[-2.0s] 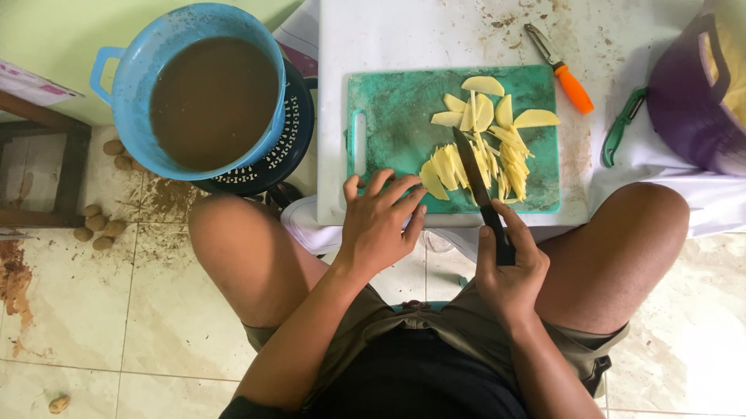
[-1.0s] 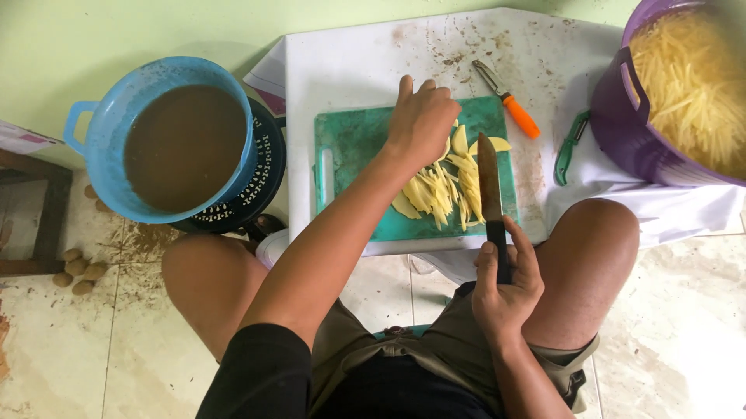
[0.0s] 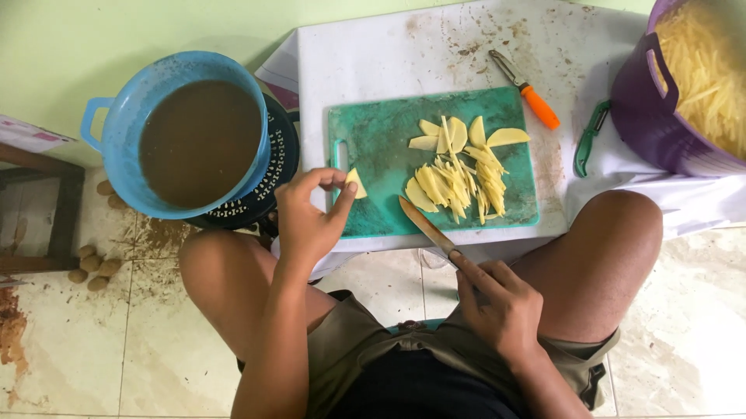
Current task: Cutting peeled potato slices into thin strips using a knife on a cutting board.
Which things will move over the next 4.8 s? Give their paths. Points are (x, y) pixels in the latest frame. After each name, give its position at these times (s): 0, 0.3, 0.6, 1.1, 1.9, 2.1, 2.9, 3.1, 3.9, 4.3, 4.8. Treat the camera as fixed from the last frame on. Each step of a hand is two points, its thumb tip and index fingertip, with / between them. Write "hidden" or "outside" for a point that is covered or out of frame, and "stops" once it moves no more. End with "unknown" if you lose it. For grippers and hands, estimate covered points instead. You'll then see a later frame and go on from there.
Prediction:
black-handled kitchen knife: (443, 243) (461, 218) (497, 213) (478, 216) (480, 220) (481, 219) (511, 209) (511, 205) (507, 209) (506, 210) (424, 225)
peeled potato slice: (356, 184) (353, 191) (361, 192) (382, 200) (380, 190) (380, 190) (380, 190) (380, 190) (380, 190) (381, 193) (382, 197)
pile of thin potato strips: (459, 184) (459, 184) (458, 183) (458, 182) (464, 179) (464, 178) (473, 179) (476, 180) (478, 183) (458, 178) (458, 178)
left hand: (353, 190)/(345, 181) (356, 190)/(348, 186) (364, 192)/(358, 182) (380, 197)/(377, 185) (468, 223)/(463, 189) (476, 218)/(462, 184) (438, 174)/(450, 166) (445, 165)/(467, 161) (465, 163)/(467, 158) (418, 170)/(421, 155) (382, 207)/(385, 191)
right hand: (466, 273)/(457, 251) (485, 250)/(477, 230) (525, 241)/(514, 221) (493, 247)/(491, 226) (485, 248)/(486, 230) (486, 247)/(484, 231) (514, 242)/(517, 222) (517, 239)/(520, 221) (513, 240)/(516, 222) (513, 243)/(515, 223) (441, 248)/(434, 222)

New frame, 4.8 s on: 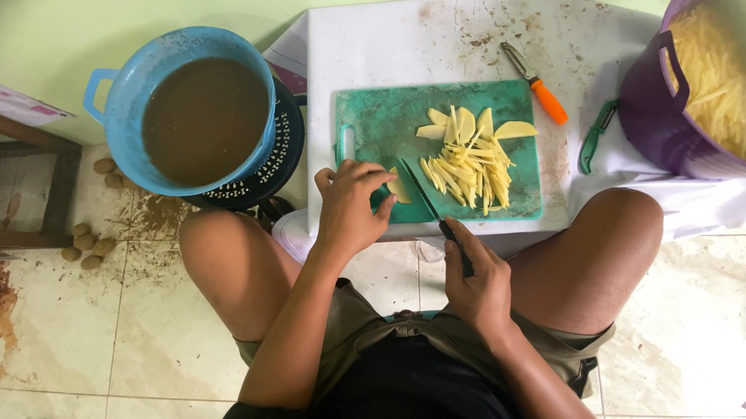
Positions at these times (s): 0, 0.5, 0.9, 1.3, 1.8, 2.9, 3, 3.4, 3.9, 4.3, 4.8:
black-handled kitchen knife: (436, 216) (429, 217) (426, 219) (424, 214) (424, 217) (423, 220) (422, 219) (432, 214) (421, 219) (433, 216) (420, 222)
peeled potato slice: (397, 186) (408, 192) (411, 197) (413, 197) (408, 198) (408, 200) (407, 200) (408, 200) (406, 198) (405, 199) (400, 194)
left hand: (392, 197)/(395, 181) (400, 200)/(404, 192) (398, 198)/(404, 193) (401, 195)/(402, 192) (399, 196)/(401, 197) (395, 198)/(401, 199) (394, 198)/(400, 198) (399, 196)/(401, 199) (393, 197)/(400, 196) (397, 195)/(401, 199) (392, 197)/(395, 194)
right hand: (453, 240)/(446, 214) (445, 248)/(438, 217) (440, 250)/(431, 221) (439, 246)/(432, 215) (442, 251)/(433, 220) (439, 253)/(429, 222) (438, 254)/(428, 223) (447, 250)/(441, 220) (438, 255)/(429, 224) (449, 250)/(442, 220) (438, 254)/(428, 226)

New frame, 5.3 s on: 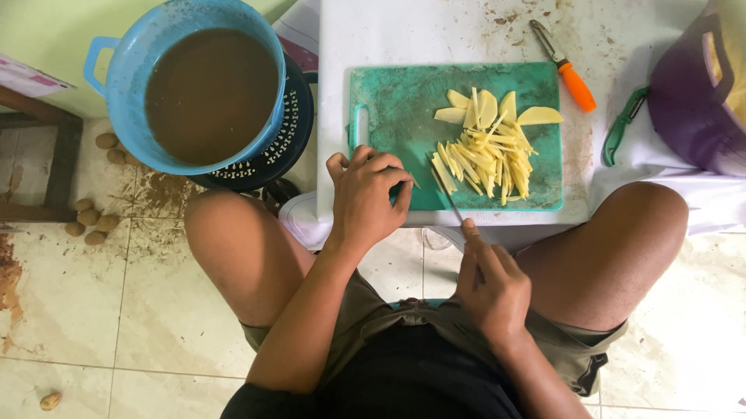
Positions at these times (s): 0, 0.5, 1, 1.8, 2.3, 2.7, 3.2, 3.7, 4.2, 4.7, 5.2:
black-handled kitchen knife: (457, 214) (433, 229) (486, 200) (493, 207) (486, 205) (480, 210) (481, 212) (482, 205) (458, 209) (440, 204) (437, 205)
peeled potato slice: (540, 116) (540, 116) (540, 116) (540, 116) (540, 116) (540, 116) (511, 105) (474, 90) (417, 178) (424, 181) (423, 182)
left hand: (407, 179)/(409, 180) (383, 158)/(394, 151) (415, 176)/(426, 165) (457, 193)/(484, 166) (455, 197)/(477, 163) (517, 144)/(537, 117) (535, 108)/(539, 118) (476, 102)/(474, 95) (411, 176)/(410, 164) (415, 187)/(418, 175) (410, 181)/(416, 182)
right hand: (473, 245)/(464, 218) (451, 256)/(436, 240) (505, 231)/(498, 205) (493, 233)/(494, 213) (488, 234)/(488, 215) (481, 236)/(481, 216) (482, 242)/(485, 218) (492, 235)/(492, 209) (471, 239)/(468, 208) (455, 240)/(446, 209) (450, 243)/(442, 210)

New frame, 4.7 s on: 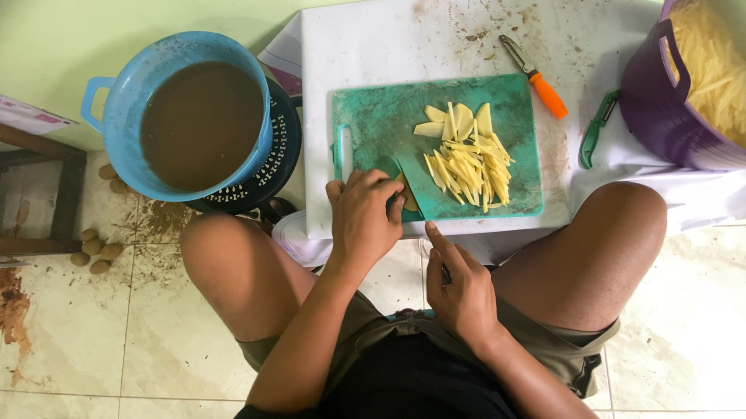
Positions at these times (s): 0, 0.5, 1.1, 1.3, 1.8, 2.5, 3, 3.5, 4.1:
right hand: (439, 250)/(427, 221) (435, 254)/(424, 222) (432, 254)/(420, 222) (433, 251)/(420, 218) (447, 262)/(442, 232) (437, 265)/(428, 231) (448, 259)/(438, 227) (434, 260)/(421, 230) (441, 260)/(427, 228)

